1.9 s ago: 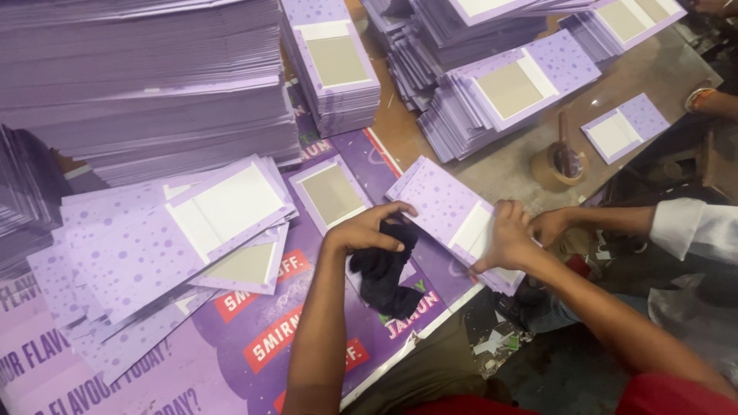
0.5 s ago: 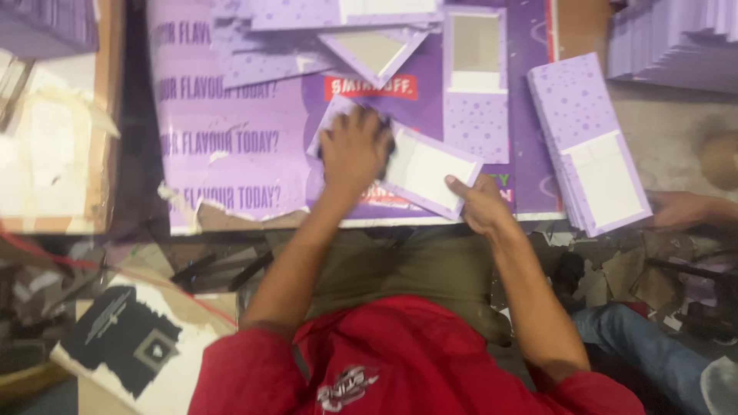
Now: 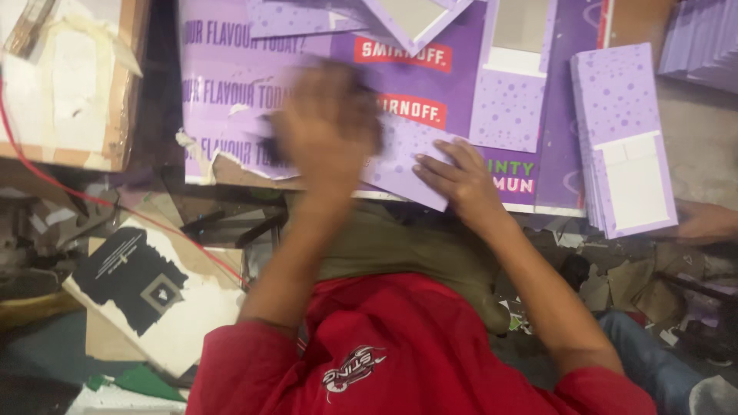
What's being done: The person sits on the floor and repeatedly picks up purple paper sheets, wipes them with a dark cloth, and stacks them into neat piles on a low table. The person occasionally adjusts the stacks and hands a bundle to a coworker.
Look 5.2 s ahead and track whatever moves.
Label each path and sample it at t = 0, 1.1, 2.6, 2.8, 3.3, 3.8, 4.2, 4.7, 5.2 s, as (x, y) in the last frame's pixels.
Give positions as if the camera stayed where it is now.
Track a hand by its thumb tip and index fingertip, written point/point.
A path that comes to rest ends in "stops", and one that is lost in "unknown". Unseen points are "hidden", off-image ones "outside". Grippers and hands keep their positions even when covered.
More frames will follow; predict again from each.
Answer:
dark cloth: (329, 104) (255, 146) (372, 117) (358, 105) (360, 90) (318, 74) (314, 76) (254, 86) (271, 79)
purple dotted sheet with white panel: (369, 152) outside outside stops
purple dotted sheet with white panel: (627, 136) (627, 136) (419, 111) (404, 115) (392, 114) (353, 117) (350, 116) (335, 116) (334, 110)
left hand: (360, 115)/(343, 89) (260, 139)/(237, 132) (396, 129)/(380, 99) (398, 101)/(389, 76) (381, 79)/(374, 56) (331, 54)/(308, 42) (349, 67)/(319, 39) (293, 92)/(267, 73) (333, 75)/(319, 57)
right hand: (452, 187)/(433, 173) (472, 8)/(485, 4) (421, 169)/(452, 91) (405, 163)/(427, 86) (406, 164)/(424, 89) (395, 122)/(420, 103) (399, 146)/(401, 135) (407, 152)/(392, 140) (405, 142)/(395, 141)

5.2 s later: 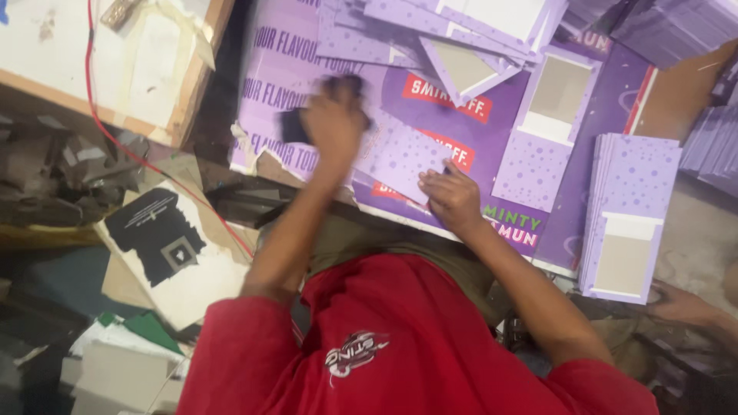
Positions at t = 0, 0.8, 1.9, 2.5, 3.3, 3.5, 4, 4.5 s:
dark cloth: (325, 112) (285, 107) (303, 107) (301, 108) (379, 157) (330, 136) (301, 131) (298, 129)
purple dotted sheet with white panel: (375, 148) (455, 5) (461, 13) stops
purple dotted sheet with grey panel: (634, 219) (634, 219) (660, 220) (704, 238) (416, 166) (392, 161) (384, 171) (392, 196)
left hand: (381, 119)/(372, 101) (297, 109)/(277, 91) (308, 106)/(286, 89) (306, 106)/(285, 87) (410, 159)/(399, 133) (363, 135)/(348, 115) (324, 120)/(301, 104) (317, 118)/(295, 105)
right hand: (433, 190)/(425, 188) (560, 39)/(599, 13) (622, 233)/(678, 227) (695, 239)/(695, 224) (422, 202)/(435, 153) (423, 198)/(445, 141) (434, 197)/(461, 149) (420, 221)/(436, 183)

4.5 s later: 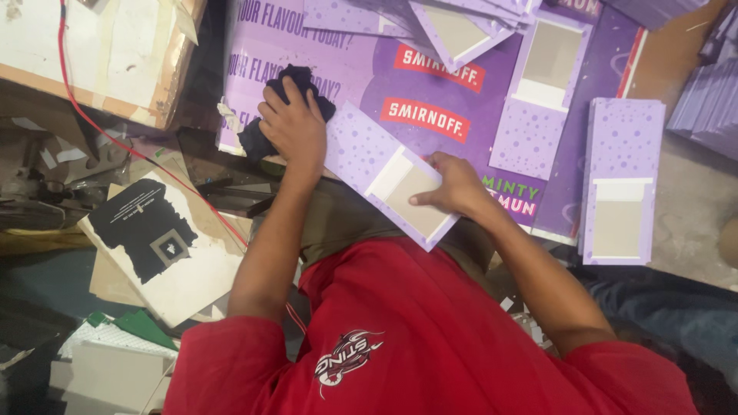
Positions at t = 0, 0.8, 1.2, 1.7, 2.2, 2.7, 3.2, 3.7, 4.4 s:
dark cloth: (287, 107) (336, 103) (414, 141) (284, 89) (272, 94) (295, 96) (306, 93) (324, 92) (300, 90)
purple dotted sheet with grey panel: (386, 175) (391, 135) (393, 127) (378, 134) (392, 9) outside stops
purple dotted sheet with grey panel: (624, 181) (624, 181) (624, 181) (624, 181) (624, 181) (625, 179) (635, 190) (404, 137) (378, 130)
left hand: (308, 95)/(284, 81) (363, 99)/(350, 78) (430, 150)/(429, 124) (311, 83)/(290, 63) (277, 82)/(261, 69) (303, 82)/(286, 69) (312, 80)/(295, 65) (335, 89)/(321, 74) (317, 77)/(296, 61)
right hand: (416, 201)/(431, 162) (432, 202)/(429, 173) (437, 191)/(442, 173) (433, 183)/(447, 120) (487, 54)/(473, 36) (589, 154)/(667, 116) (610, 189)/(676, 145) (406, 181)/(438, 104) (419, 180)/(462, 134)

